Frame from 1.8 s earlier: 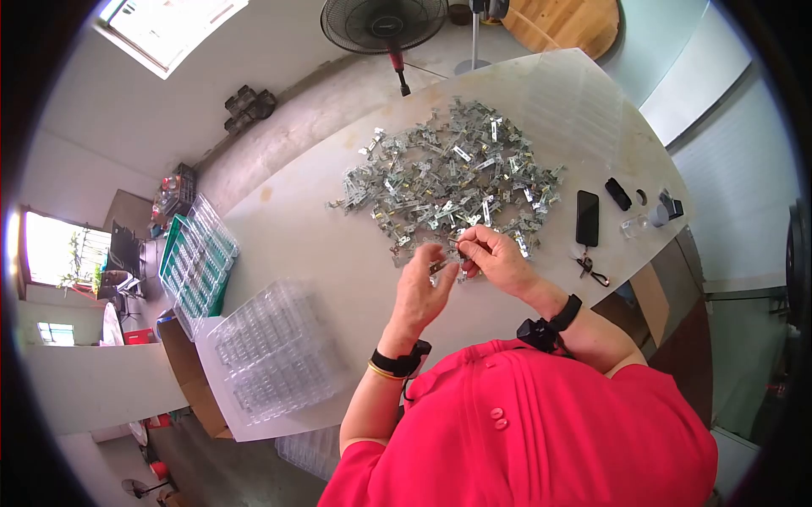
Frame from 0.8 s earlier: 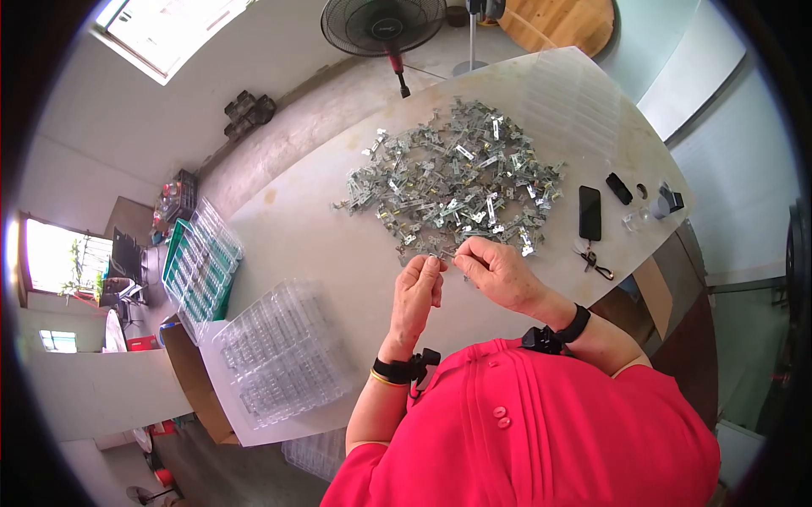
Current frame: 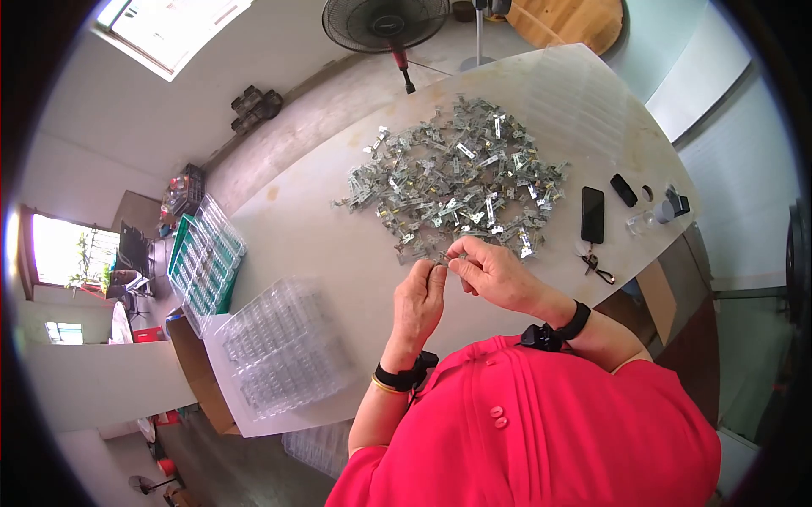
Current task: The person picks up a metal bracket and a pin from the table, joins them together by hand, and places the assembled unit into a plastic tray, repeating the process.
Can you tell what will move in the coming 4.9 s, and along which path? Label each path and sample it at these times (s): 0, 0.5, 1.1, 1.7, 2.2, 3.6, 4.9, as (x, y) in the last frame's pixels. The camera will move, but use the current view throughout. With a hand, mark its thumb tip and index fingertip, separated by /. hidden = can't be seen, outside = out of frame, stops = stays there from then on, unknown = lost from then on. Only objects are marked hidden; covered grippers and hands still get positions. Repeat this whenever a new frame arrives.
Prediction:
small silver metal bracket: (440, 264) (452, 281) (426, 273) (430, 268) (445, 283) (421, 284) (432, 285)
thin metal pin tool: (447, 261) (447, 249) (440, 270) (443, 265) (445, 276) (428, 332) hidden
left hand: (441, 267)/(437, 273) (447, 285)/(443, 289) (416, 273)/(432, 285) (424, 270)/(434, 281) (438, 282)/(444, 292) (416, 273)/(420, 261) (431, 289)/(426, 281)
right hand: (454, 264)/(454, 260) (456, 256)/(458, 256) (452, 274)/(454, 271) (455, 265)/(457, 266) (452, 265)/(450, 276) (439, 335)/(443, 327) (445, 289)/(446, 282)

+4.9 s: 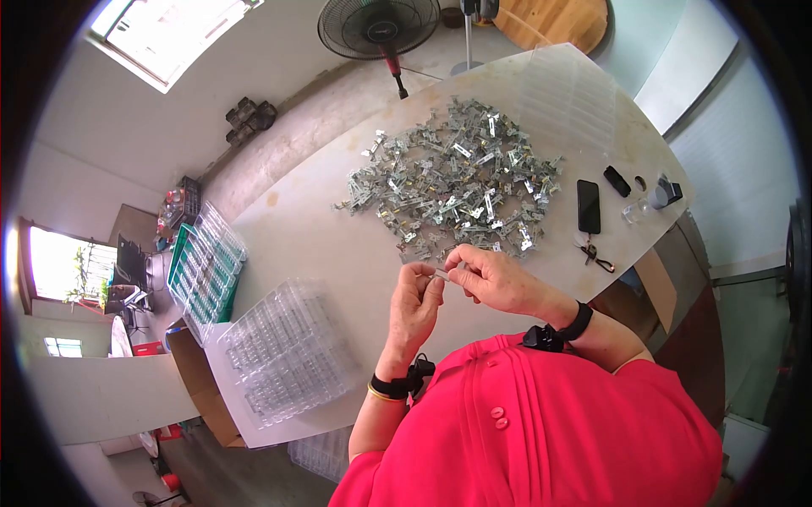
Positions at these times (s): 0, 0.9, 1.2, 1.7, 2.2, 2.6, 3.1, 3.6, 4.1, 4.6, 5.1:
small silver metal bracket: (440, 274) (445, 262) (444, 259) (466, 271) (456, 277) (451, 280) (467, 264) (454, 250) (454, 257) (453, 271) (460, 268)
thin metal pin tool: hidden (459, 255) (458, 253) (458, 262) (457, 253) (456, 265) (473, 235) (466, 249) (461, 262) (457, 277) (466, 239)
left hand: (439, 278)/(433, 271) (435, 262)/(440, 262) (438, 259)/(438, 258) (460, 275)/(451, 267) (461, 286)/(443, 271) (461, 286)/(445, 266) (468, 276)/(462, 267) (463, 264)/(456, 267) (460, 271)/(451, 266) (456, 282)/(441, 259) (455, 284)/(453, 267)
right hand: (454, 275)/(454, 270) (471, 258)/(470, 257) (471, 255)/(470, 254) (470, 255)/(462, 264) (465, 256)/(464, 259) (463, 267)/(465, 272) (480, 237)/(479, 240) (479, 247)/(479, 246) (472, 262)/(474, 259) (470, 270)/(472, 269) (477, 242)/(472, 243)

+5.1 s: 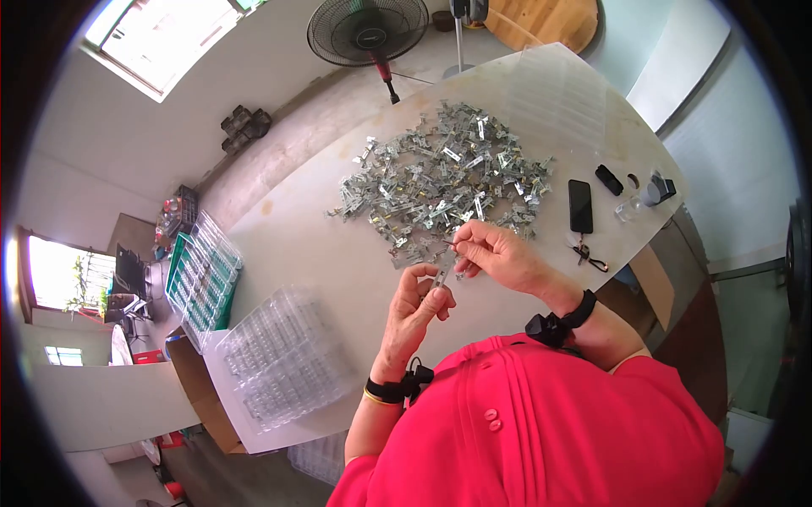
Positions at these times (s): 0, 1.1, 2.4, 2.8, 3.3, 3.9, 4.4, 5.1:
small silver metal bracket: (445, 273) (336, 278) (252, 407) (250, 404) (250, 402) (250, 398) (250, 399) hidden
thin metal pin tool: (450, 243) (458, 266) (413, 306) (404, 311) (409, 309) (411, 308) (409, 308) (441, 260)
left hand: (440, 288)/(438, 271) (328, 272)/(327, 270) (257, 409)/(255, 412) (258, 407)/(257, 407) (259, 406)/(257, 406) (262, 408)/(259, 402) (262, 407)/(259, 403) (333, 273)/(327, 268)
right hand: (461, 246)/(456, 247) (460, 254)/(458, 256) (415, 298)/(415, 299) (407, 305)/(406, 305) (415, 305)/(414, 306) (418, 306)/(418, 308) (418, 308)/(419, 309) (449, 259)/(447, 261)

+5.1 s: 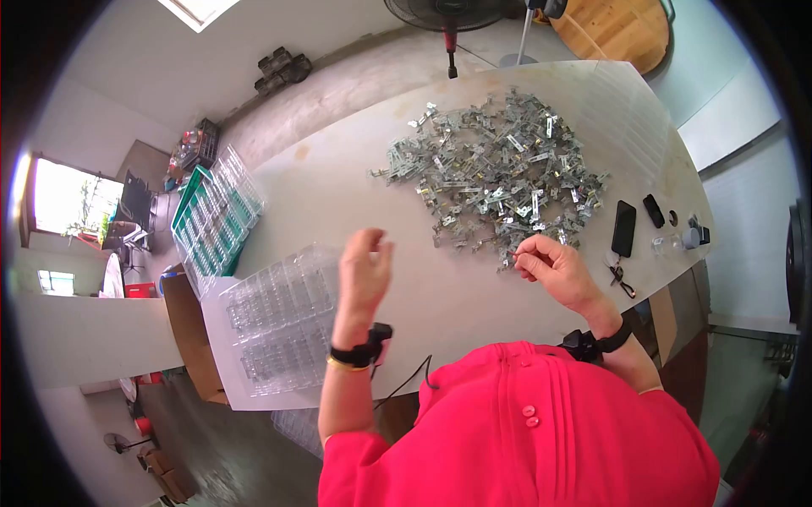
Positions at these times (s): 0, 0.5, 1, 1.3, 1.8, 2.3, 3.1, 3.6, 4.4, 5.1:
thin metal pin tool: (514, 256) (543, 234) (536, 226) (531, 222) (523, 214) (537, 230) (508, 255) (497, 270) (506, 231) (487, 268)
small silver metal bracket: hidden (424, 196) (421, 196) (442, 218) (522, 251) (540, 265) (497, 259) (483, 268) (488, 260) (473, 270)
left hand: (386, 243)/(379, 236) (421, 204)/(415, 212) (416, 208)/(416, 210) (439, 209)/(441, 210) (517, 247)/(519, 247) (534, 236)/(543, 244) (489, 252)/(497, 258) (484, 268)/(481, 267) (489, 264)/(487, 266) (462, 271)/(469, 274)
right hand: (523, 258)/(519, 259) (551, 235)/(549, 237) (544, 226)/(541, 229) (540, 224)/(537, 227) (534, 219)/(528, 217) (548, 235)/(541, 233) (521, 260)/(521, 259) (510, 275)/(512, 272) (511, 236)/(510, 241) (499, 275)/(502, 274)

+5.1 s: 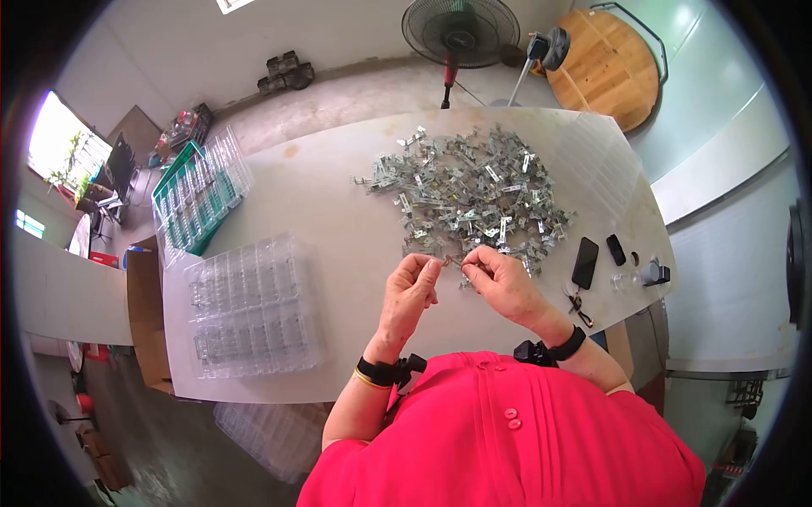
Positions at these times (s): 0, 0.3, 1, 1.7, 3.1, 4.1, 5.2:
thin metal pin tool: (457, 262) (459, 266) (471, 272) (465, 269) (466, 256) (463, 270) (467, 256)
small silver metal bracket: (444, 261) (445, 264) (476, 283) (447, 290) (451, 259) (455, 275) (451, 258)
left hand: (434, 260)/(439, 267) (438, 264)/(439, 270) (468, 276)/(462, 283) (447, 259)/(460, 278) (451, 257)/(457, 269) (463, 280)/(455, 285) (445, 260)/(450, 272)

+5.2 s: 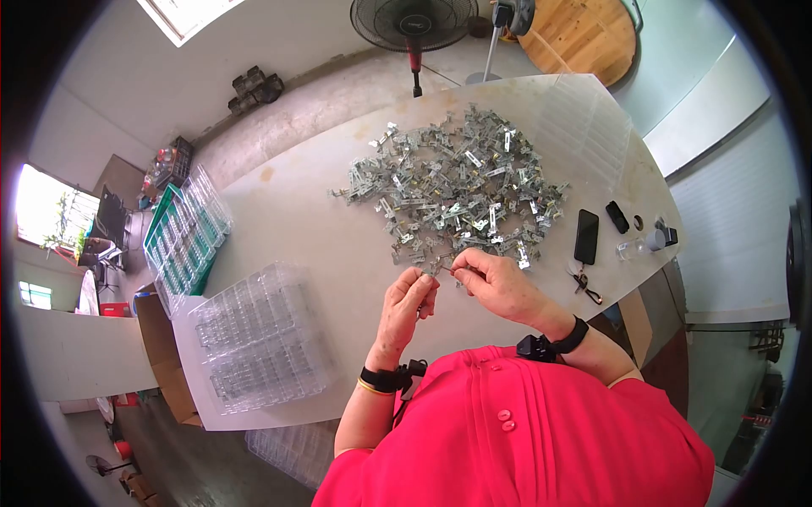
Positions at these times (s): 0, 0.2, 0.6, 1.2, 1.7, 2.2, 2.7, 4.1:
thin metal pin tool: (448, 269) (447, 271) (445, 279) (452, 274) (460, 266) (457, 255) (450, 279) (469, 249)
small silver metal bracket: (431, 273) (431, 274) (448, 287) (453, 291) (450, 281) (443, 265) (443, 271) (459, 272)
left hand: (425, 276)/(433, 286) (426, 279)/(433, 288) (442, 297)/(436, 301) (451, 301)/(441, 300) (434, 286)/(436, 281) (436, 279)/(440, 282) (442, 283)/(433, 278) (455, 288)/(443, 281)
right hand: (460, 273)/(459, 270) (459, 274)/(460, 273) (457, 282)/(448, 279) (460, 279)/(454, 277) (467, 267)/(462, 269) (473, 256)/(471, 252) (460, 280)/(463, 279) (479, 240)/(474, 243)

